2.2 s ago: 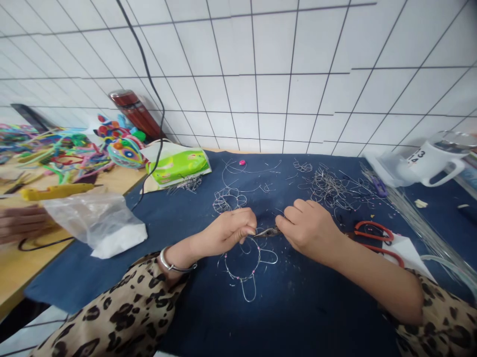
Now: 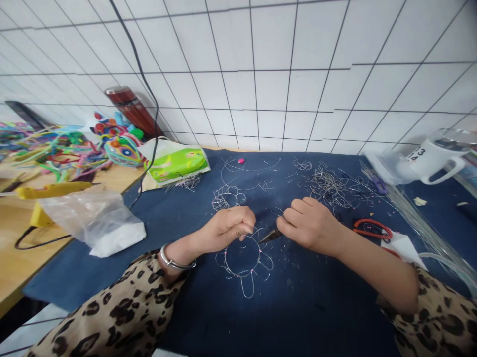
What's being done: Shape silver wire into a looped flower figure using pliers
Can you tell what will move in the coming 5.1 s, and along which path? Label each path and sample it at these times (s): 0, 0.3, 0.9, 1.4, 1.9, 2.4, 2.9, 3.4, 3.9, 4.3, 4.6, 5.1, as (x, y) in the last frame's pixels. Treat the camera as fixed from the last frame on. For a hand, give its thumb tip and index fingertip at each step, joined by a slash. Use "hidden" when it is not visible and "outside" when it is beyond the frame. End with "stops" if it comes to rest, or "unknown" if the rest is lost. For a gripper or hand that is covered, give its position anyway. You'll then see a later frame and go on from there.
silver wire looped flower: (243, 257) (242, 258) (243, 259) (243, 261) (244, 262) (242, 265) (239, 269) (239, 267) (241, 266) (243, 267) (245, 260) (252, 248)
left hand: (251, 228)/(249, 235) (251, 230)/(249, 237) (253, 236)/(253, 242) (248, 232)/(250, 239) (245, 236)/(251, 240) (246, 242)/(250, 245) (246, 242)/(250, 248) (246, 240)/(249, 245) (248, 241)/(250, 246) (252, 242)/(252, 248) (253, 234)/(251, 240) (246, 236)/(246, 241)
right hand: (287, 222)/(286, 224) (286, 221)/(286, 224) (286, 225)/(286, 227) (281, 234)/(280, 234) (278, 240)/(278, 239) (276, 246)/(282, 246) (273, 250)/(286, 248) (275, 245)/(283, 244) (284, 231)/(286, 232) (287, 228)/(288, 233) (287, 231)/(289, 234) (288, 223)/(291, 227)

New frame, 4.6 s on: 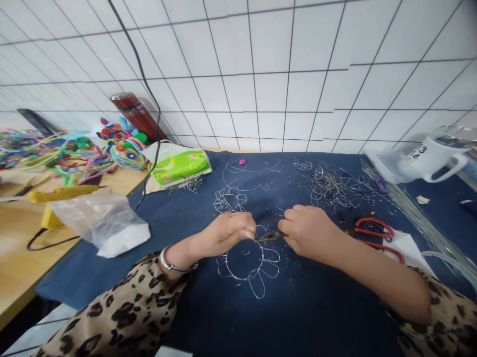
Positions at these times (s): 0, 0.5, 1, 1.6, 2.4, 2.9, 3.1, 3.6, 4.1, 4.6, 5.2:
silver wire looped flower: (246, 259) (252, 247) (245, 249) (245, 250) (242, 250) (242, 250) (243, 250) (243, 249) (251, 247) (253, 243) (254, 244)
left hand: (253, 233)/(252, 239) (246, 235)/(247, 241) (247, 227)/(247, 233) (246, 232)/(248, 237) (247, 228)/(247, 235) (245, 233)/(248, 238) (245, 233)/(248, 238) (247, 232)/(250, 237) (244, 232)/(251, 236) (245, 233)/(253, 239) (243, 230)/(249, 233)
right hand: (287, 230)/(290, 233) (288, 222)/(292, 226) (287, 222)/(291, 227) (288, 223)/(287, 229) (288, 221)/(288, 227) (289, 226)/(289, 230) (286, 228)/(290, 230) (280, 239)/(287, 239) (281, 237)/(288, 236) (281, 238)/(289, 238) (283, 230)/(290, 232)

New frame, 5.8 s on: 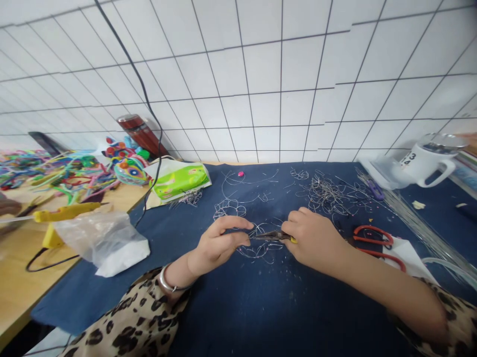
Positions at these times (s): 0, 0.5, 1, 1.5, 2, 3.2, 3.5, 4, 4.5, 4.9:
silver wire looped flower: (257, 242) (256, 246) (257, 253) (257, 255) (256, 257) (246, 249) (246, 250) (245, 253) (251, 258) (257, 252)
yellow-handled pliers: (280, 236) (281, 239) (279, 241) (279, 244) (278, 247) (279, 228) (279, 230) (279, 230) (274, 244) (278, 227)
left hand: (244, 238)/(249, 240) (244, 245)/(248, 245) (246, 245)/(249, 248) (244, 249)/(248, 252) (246, 249)/(247, 253) (246, 226)/(247, 230) (247, 227)/(248, 230) (244, 228)/(251, 232) (246, 232)/(252, 232) (247, 231)/(251, 230)
right hand: (285, 236)/(290, 238) (283, 238)/(289, 240) (284, 242)/(289, 244) (280, 248)/(289, 248) (279, 252)/(288, 250) (275, 234)/(286, 236) (275, 233)/(286, 236) (276, 237)/(286, 236) (268, 253)/(274, 253) (270, 237)/(274, 240)

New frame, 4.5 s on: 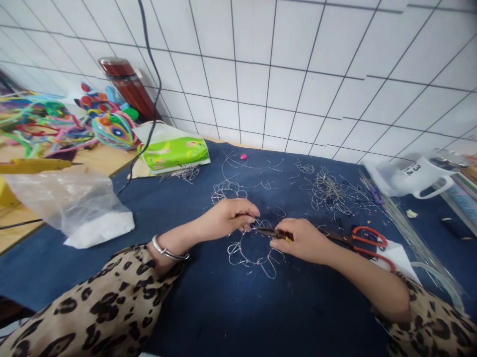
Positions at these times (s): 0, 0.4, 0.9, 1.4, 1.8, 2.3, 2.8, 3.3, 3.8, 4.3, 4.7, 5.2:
silver wire looped flower: (255, 246) (263, 241) (262, 250) (266, 256) (262, 258) (261, 245) (264, 239) (271, 244) (268, 243) (265, 245) stops
yellow-handled pliers: (279, 234) (286, 218) (279, 227) (281, 230) (278, 232) (286, 226) (294, 214) (297, 212) (295, 211) (287, 216) (295, 212) (296, 225)
left hand: (253, 218)/(258, 219) (255, 218)/(258, 217) (262, 223)/(259, 220) (260, 228)/(261, 223) (264, 228)/(261, 225) (258, 217)/(258, 221) (254, 216)/(260, 217) (258, 224)/(264, 224) (258, 220)/(262, 222) (254, 226)/(258, 228) (256, 226)/(258, 229) (251, 227)/(256, 229)
right hand: (273, 243)/(278, 243) (278, 227)/(280, 230) (275, 237)/(280, 236) (276, 238)/(283, 236) (274, 239)/(280, 239) (276, 238)/(281, 233) (284, 222)/(287, 223) (285, 217)/(286, 222) (285, 218)/(285, 222) (279, 225)/(281, 229) (288, 219)/(289, 222) (293, 220)/(293, 220)

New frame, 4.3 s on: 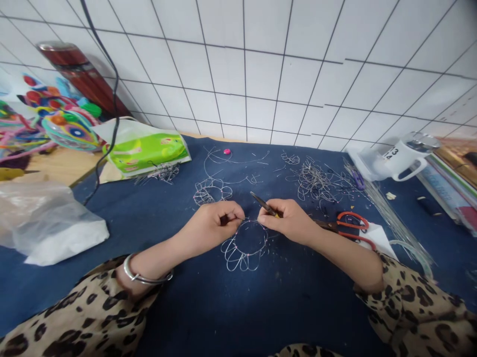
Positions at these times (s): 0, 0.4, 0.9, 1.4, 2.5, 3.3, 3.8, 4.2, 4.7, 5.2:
silver wire looped flower: (248, 240) (251, 241) (250, 243) (246, 232) (264, 199) (266, 200) (265, 178) (265, 174) (268, 172) (273, 168)
yellow-handled pliers: (270, 209) (278, 203) (281, 216) (288, 218) stops
left hand: (236, 222)/(241, 224) (238, 222)/(241, 225) (233, 223)/(239, 225) (231, 215)/(237, 218) (262, 181)/(266, 181) (259, 178)/(264, 182) (254, 166)/(259, 169) (251, 166)/(258, 165) (252, 171)/(263, 167) (254, 173)/(268, 168)
right hand: (261, 219)/(264, 223) (270, 212)/(272, 214) (277, 212)/(278, 212) (268, 220)/(266, 219) (273, 179)/(271, 182) (283, 168)/(275, 168) (301, 155)/(295, 162) (298, 166)/(290, 169) (298, 162)/(292, 166) (306, 160)/(301, 166)

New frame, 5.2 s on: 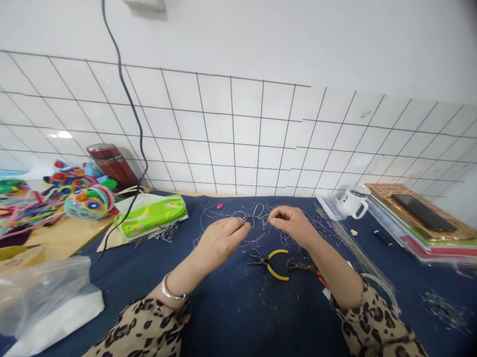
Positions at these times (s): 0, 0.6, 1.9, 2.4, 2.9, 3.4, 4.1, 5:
silver wire looped flower: (253, 227) (254, 227) (256, 236) (259, 244) (259, 243) (259, 234) (259, 233) (250, 224)
left hand: (241, 232)/(251, 227) (242, 232)/(252, 229) (247, 230)/(252, 229) (253, 235)/(263, 220) (253, 233)/(257, 232) (248, 234)/(254, 230) (247, 234)/(253, 229) (238, 219)/(241, 216)
right hand: (273, 220)/(271, 223) (275, 219)/(273, 221) (272, 222)/(268, 225) (269, 227)/(261, 230) (270, 230)/(261, 229) (275, 222)/(271, 222) (274, 221)/(272, 223) (268, 225)/(275, 236)

